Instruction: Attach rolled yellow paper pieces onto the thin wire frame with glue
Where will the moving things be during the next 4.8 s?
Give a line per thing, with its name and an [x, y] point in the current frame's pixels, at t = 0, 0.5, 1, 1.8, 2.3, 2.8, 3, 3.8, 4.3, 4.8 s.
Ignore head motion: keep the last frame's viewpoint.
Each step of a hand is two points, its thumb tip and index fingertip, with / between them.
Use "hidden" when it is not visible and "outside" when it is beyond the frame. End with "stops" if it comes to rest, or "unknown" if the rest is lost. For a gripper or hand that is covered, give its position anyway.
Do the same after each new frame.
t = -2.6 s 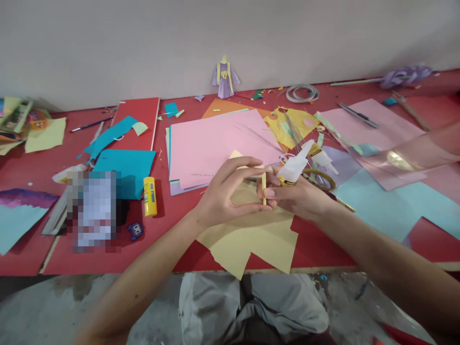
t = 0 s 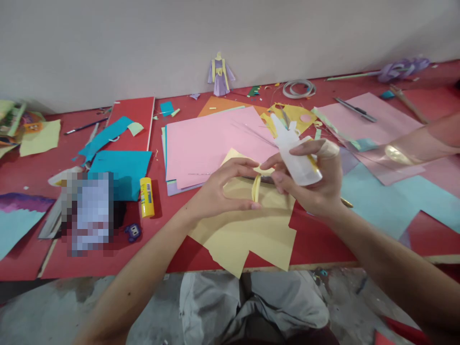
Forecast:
white squeeze glue bottle: [299, 159] hidden hidden [296, 191] [287, 186] [300, 175] [317, 173] [313, 164] stops
rolled yellow paper piece: [256, 188] [257, 206] [256, 214] [253, 197] [251, 187] [252, 179] [251, 178] [255, 182] stops
left hand: [261, 211]/[262, 179] [261, 224]/[266, 194] [259, 231]/[266, 196] [253, 213]/[264, 183] [256, 205]/[257, 172] [260, 202]/[253, 166] [260, 201]/[252, 165] [262, 204]/[260, 170] stops

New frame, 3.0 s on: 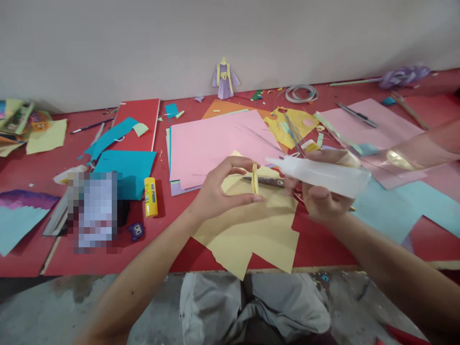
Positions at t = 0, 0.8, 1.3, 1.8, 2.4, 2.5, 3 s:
white squeeze glue bottle: [322, 175] [318, 167] [318, 166] [318, 166] [321, 168] stops
left hand: [264, 203]/[256, 167] [266, 205]/[264, 172] stops
right hand: [307, 194]/[315, 157] [311, 179]/[300, 158] [313, 180]/[301, 161] [316, 176]/[303, 163] [316, 181]/[300, 169] [315, 183]/[299, 172] [320, 183]/[303, 168]

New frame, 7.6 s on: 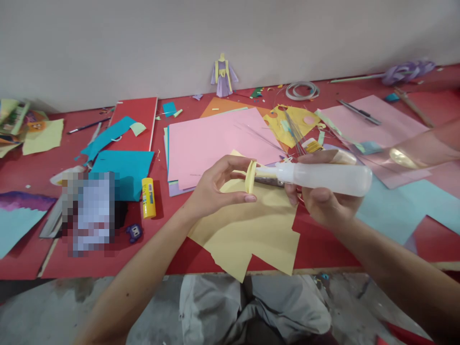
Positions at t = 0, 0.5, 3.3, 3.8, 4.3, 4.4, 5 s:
white squeeze glue bottle: [322, 178] [325, 179] hidden hidden hidden [326, 167] [278, 155]

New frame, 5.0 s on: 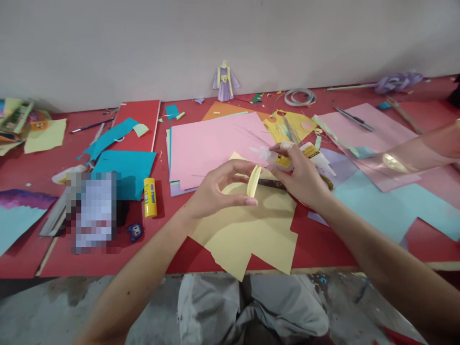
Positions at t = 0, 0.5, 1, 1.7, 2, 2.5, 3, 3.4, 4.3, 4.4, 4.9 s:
rolled yellow paper piece: [254, 181] [259, 192] [262, 222] [264, 221] [264, 220] [264, 218] [259, 204] [258, 199] [257, 182] stops
left hand: [258, 206]/[260, 171] [261, 217]/[267, 182] [262, 242]/[263, 217] [265, 241]/[268, 217] [265, 239]/[270, 214] [262, 238]/[271, 212] [257, 221]/[269, 197] [257, 209]/[270, 194] [259, 188]/[261, 177] [255, 179]/[255, 175] [254, 183]/[256, 181]
right hand: [270, 165]/[269, 150] [269, 168]/[261, 159] [263, 216]/[256, 214] [266, 215]/[262, 214] [267, 212]/[263, 212] [273, 219]/[266, 215] [270, 209]/[263, 201] [266, 199]/[263, 196] [269, 183]/[265, 181] [267, 180]/[264, 178] [264, 185]/[262, 179]

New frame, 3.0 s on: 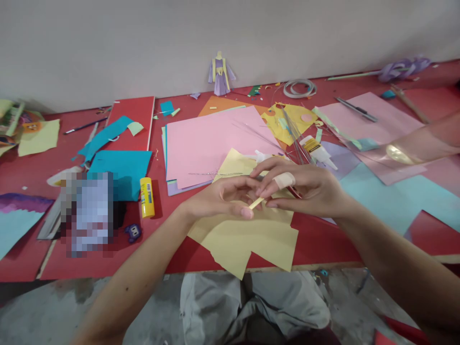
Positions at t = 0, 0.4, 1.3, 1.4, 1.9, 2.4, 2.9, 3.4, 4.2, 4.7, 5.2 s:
rolled yellow paper piece: [257, 202] [256, 197] [255, 179] [254, 174] [253, 177] [257, 177] [254, 174] [253, 179] stops
left hand: [255, 220]/[267, 194] [254, 208]/[268, 192] [256, 186]/[258, 174] [252, 176]/[252, 172] [251, 181]/[253, 178] [244, 178]/[250, 175] [254, 182]/[253, 172] [252, 182]/[254, 177] [250, 183]/[255, 177] [254, 185]/[256, 180] [254, 183]/[252, 173]
right hand: [268, 207]/[261, 199] [264, 196]/[261, 194] [267, 180]/[263, 178] [265, 177]/[262, 175] [262, 182]/[259, 176] [263, 184]/[265, 160] [264, 181]/[265, 158] [263, 184]/[263, 165] [262, 184]/[262, 166] [259, 183]/[258, 182] [263, 180]/[261, 181]

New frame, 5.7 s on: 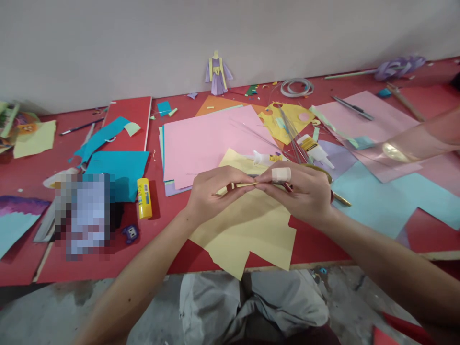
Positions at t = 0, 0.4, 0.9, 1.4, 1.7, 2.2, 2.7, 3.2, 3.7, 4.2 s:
rolled yellow paper piece: [246, 185] [252, 182] [251, 179] [253, 177] [253, 176] [255, 173] [256, 173] [255, 181] [262, 184] [261, 181]
left hand: [254, 189]/[255, 184] [252, 188]/[253, 185] [250, 184]/[248, 181] [247, 184]/[247, 180] [246, 182]/[247, 177] [245, 179]/[243, 175] [243, 179]/[244, 176] [250, 184]/[249, 183] stops
right hand: [257, 184]/[255, 184] [257, 184]/[256, 179] [261, 180]/[261, 179] [262, 177]/[261, 171] [265, 177]/[263, 176] [268, 174]/[268, 173] [262, 180]/[268, 168] [262, 182]/[260, 180] [258, 186]/[253, 182] [256, 188]/[251, 180]

